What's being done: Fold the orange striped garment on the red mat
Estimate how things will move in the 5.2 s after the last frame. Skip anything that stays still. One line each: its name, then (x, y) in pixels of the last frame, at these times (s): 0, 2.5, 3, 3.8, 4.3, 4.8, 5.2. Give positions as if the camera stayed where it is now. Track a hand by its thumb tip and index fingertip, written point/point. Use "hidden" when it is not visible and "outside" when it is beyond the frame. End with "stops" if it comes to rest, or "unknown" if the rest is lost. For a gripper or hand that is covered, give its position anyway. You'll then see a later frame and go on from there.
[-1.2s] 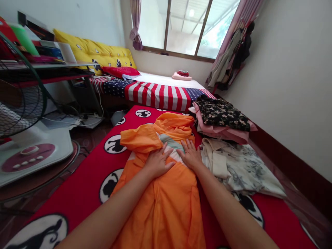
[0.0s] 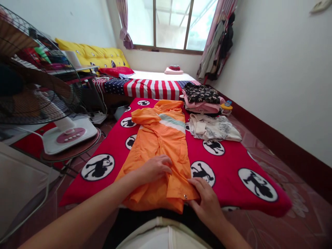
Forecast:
orange striped hooded jacket: (160, 151) (158, 130) (162, 135) stops
left hand: (166, 172)/(172, 175) (157, 88)/(161, 85) (151, 126)/(153, 118) (146, 128)/(149, 128) stops
right hand: (196, 197)/(189, 181) (161, 133)/(165, 124) (174, 124)/(175, 124) (166, 126)/(162, 127) (161, 122)/(159, 125) (172, 115)/(171, 118) (159, 114)/(163, 115)

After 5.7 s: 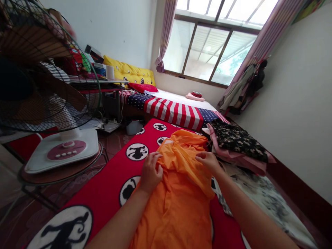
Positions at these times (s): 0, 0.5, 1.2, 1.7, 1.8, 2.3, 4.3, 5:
orange striped hooded jacket: (177, 188) (179, 189) (178, 190) (177, 191) (176, 191) (176, 191) (183, 197) (182, 205)
left hand: (158, 166)/(163, 156) (155, 165)/(160, 168) (165, 167)/(162, 169) (158, 166)/(160, 168) (157, 165)/(159, 167) (164, 165)/(164, 168) (161, 188)/(160, 188) (125, 248)/(149, 217)
right hand: (195, 157)/(195, 157) (201, 162)/(201, 160) (200, 168)/(200, 169) (203, 164)/(203, 165) (206, 162)/(206, 164) (177, 174)/(177, 161) (203, 220)/(197, 211) outside

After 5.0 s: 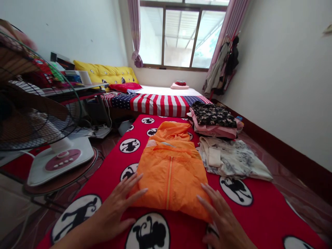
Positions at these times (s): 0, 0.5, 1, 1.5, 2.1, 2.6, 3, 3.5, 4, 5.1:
orange striped hooded jacket: (171, 173) (170, 181) (171, 169) (171, 160) (172, 160) (167, 156) (170, 155) (168, 144) hidden (179, 184)
left hand: (132, 211)/(145, 186) (125, 212)/(142, 208) (146, 154)/(147, 152) (169, 147)/(171, 138) (170, 147)/(169, 140) (135, 163)/(137, 155) (134, 165)/(138, 161) (132, 165)/(136, 161) (132, 165)/(136, 162) (140, 172)/(138, 178)
right hand: (208, 224)/(200, 195) (207, 226)/(195, 210) (204, 158)/(198, 154) (183, 149)/(181, 140) (178, 148)/(181, 141) (181, 167)/(183, 157) (173, 167)/(164, 160) (166, 127)/(165, 123) unknown

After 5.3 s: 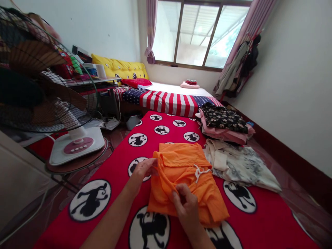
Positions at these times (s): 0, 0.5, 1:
left hand: (155, 160)/(161, 163) (163, 182)/(170, 177) (165, 184)/(173, 172)
right hand: (174, 191)/(174, 195) (185, 172)/(183, 169) (181, 147)/(182, 144)

